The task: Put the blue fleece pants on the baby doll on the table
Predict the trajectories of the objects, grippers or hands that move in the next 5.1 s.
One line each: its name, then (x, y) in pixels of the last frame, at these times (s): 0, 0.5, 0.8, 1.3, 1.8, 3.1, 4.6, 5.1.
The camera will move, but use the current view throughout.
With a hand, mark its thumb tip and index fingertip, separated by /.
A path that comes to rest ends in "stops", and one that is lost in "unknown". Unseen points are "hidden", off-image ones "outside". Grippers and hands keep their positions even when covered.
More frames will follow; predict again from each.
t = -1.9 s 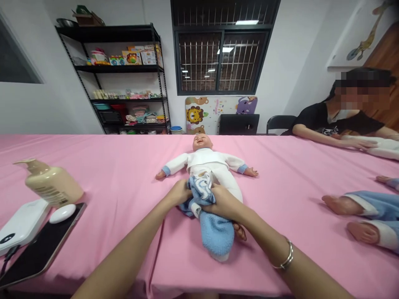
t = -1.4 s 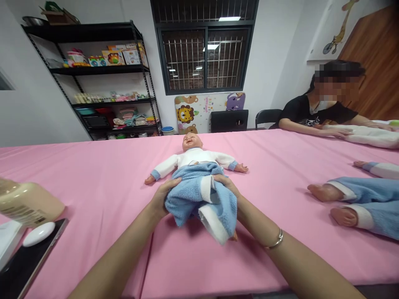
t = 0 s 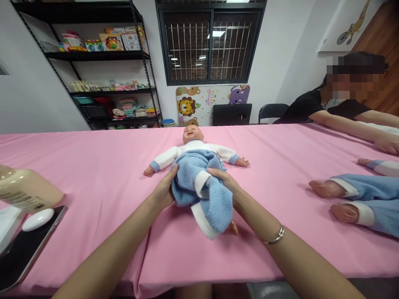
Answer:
blue fleece pants: (202, 188) (200, 181) (200, 183) (199, 186) (201, 184) (198, 184) (193, 186) (194, 203)
baby doll in white top: (195, 151) (196, 150) (196, 151) (195, 151) (195, 151) (195, 153) (192, 155) (192, 160)
left hand: (180, 164)/(189, 164) (179, 162)/(183, 159) (181, 163)/(184, 161) (184, 166)/(186, 162) (184, 165)/(187, 161) (189, 172)/(188, 168) (175, 170)/(172, 161) (188, 184)/(198, 188)
right hand: (206, 169)/(200, 169) (205, 165)/(205, 159) (207, 160)/(203, 159) (203, 166)/(201, 162) (204, 166)/(203, 162) (208, 176)/(203, 166) (218, 168)/(209, 167) (207, 178)/(213, 163)

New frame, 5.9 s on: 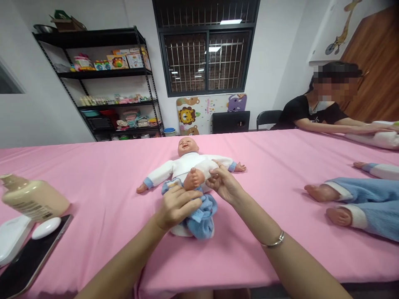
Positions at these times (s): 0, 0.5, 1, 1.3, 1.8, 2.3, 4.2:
blue fleece pants: (198, 214) (197, 214) (194, 206) (195, 197) (197, 199) (204, 200) (198, 195)
left hand: (195, 201)/(199, 205) (193, 196)/(200, 187) (194, 182)/(194, 186) (203, 168)/(204, 168) (202, 170)/(204, 172) (204, 174)/(200, 166) (172, 188)/(176, 184)
right hand: (210, 171)/(214, 163) (209, 174)/(211, 160) (202, 174)/(203, 161) (213, 163)/(200, 166) (210, 176)/(209, 177) (217, 176)/(215, 172) (217, 167)/(212, 168)

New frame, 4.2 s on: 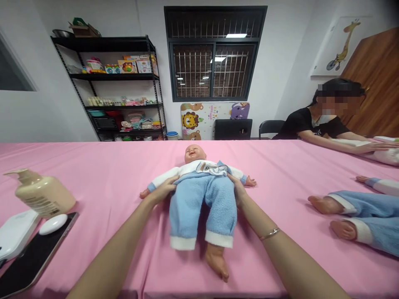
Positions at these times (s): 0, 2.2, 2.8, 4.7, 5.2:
blue fleece pants: (203, 199) (210, 211) (211, 214) (215, 224) (215, 225)
baby doll in white top: (199, 173) (205, 178) (206, 177) (206, 183) (206, 182)
left hand: (178, 191)/(182, 188) (182, 191)/(185, 191) (178, 179)/(180, 179) (198, 186)/(199, 169) (197, 187)/(196, 177)
right hand: (222, 173)/(217, 173) (227, 172)/(225, 172) (223, 173)/(224, 172) (200, 177)/(189, 172) (188, 176)/(188, 172)

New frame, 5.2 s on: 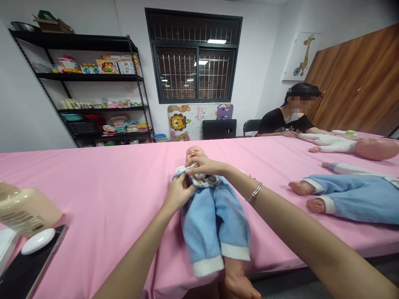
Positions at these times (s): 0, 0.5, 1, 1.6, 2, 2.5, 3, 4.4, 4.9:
blue fleece pants: (215, 216) (210, 217) (212, 214) (214, 211) (213, 211) (210, 207) (209, 208) (207, 203) (207, 209)
baby doll in white top: (203, 178) (200, 178) (203, 176) (203, 176) (203, 175) (201, 174) (203, 174) (195, 171) (198, 172)
left hand: (195, 183)/(193, 175) (196, 182)/(192, 184) (160, 164)/(166, 177) (164, 182)/(165, 178) (184, 196)/(188, 186) (184, 187)/(188, 180) (176, 176)/(183, 171) (206, 161)/(207, 155) (208, 167)/(208, 156)
right hand: (186, 173)/(185, 169) (175, 159)/(177, 159) (190, 159)/(188, 158) (217, 170)/(218, 173) (226, 180)/(223, 182) (222, 173)/(216, 173) (224, 175)/(223, 170) (235, 180)/(238, 177) (231, 178)/(234, 171)

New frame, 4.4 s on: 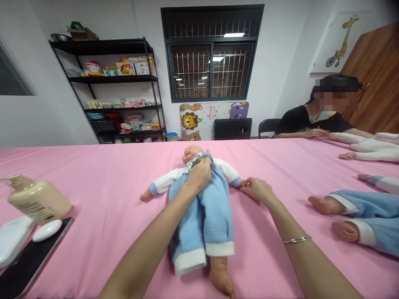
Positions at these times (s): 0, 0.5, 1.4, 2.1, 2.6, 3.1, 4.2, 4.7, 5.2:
blue fleece pants: (206, 212) (207, 217) (207, 218) (209, 221) (207, 217) (207, 214) (203, 210) (207, 212) (200, 210)
left hand: (208, 165)/(211, 158) (211, 172)/(212, 160) (219, 172)/(222, 162) (224, 180)/(222, 177) (218, 174)/(217, 167) (217, 163)/(210, 152) (170, 173)/(168, 182) (183, 181)/(185, 187) (175, 176)/(175, 183)
right hand: (241, 188)/(245, 184) (236, 185)/(241, 177) (232, 176)/(226, 167) (227, 176)/(226, 175) (222, 165)/(222, 165) (216, 165)/(217, 164) (238, 170)/(237, 165) (226, 176)/(225, 178) (217, 176)/(222, 182)

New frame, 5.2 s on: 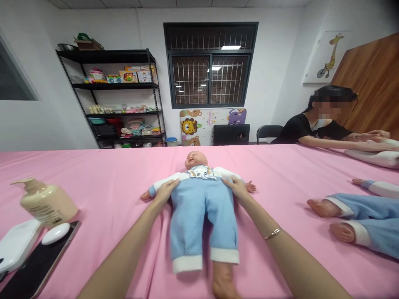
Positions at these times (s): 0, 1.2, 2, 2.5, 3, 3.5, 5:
left hand: (181, 180)/(180, 186) (212, 245)/(217, 242) (180, 185)/(180, 189) (178, 184)/(177, 188) (180, 191)/(178, 197) (170, 190)/(171, 180) (183, 186)/(182, 190)
right hand: (221, 179)/(225, 185) (221, 180)/(220, 186) (221, 184)/(224, 191) (221, 184)/(220, 192) (228, 175)/(234, 185) (234, 187)/(229, 176) (223, 182)/(226, 193)

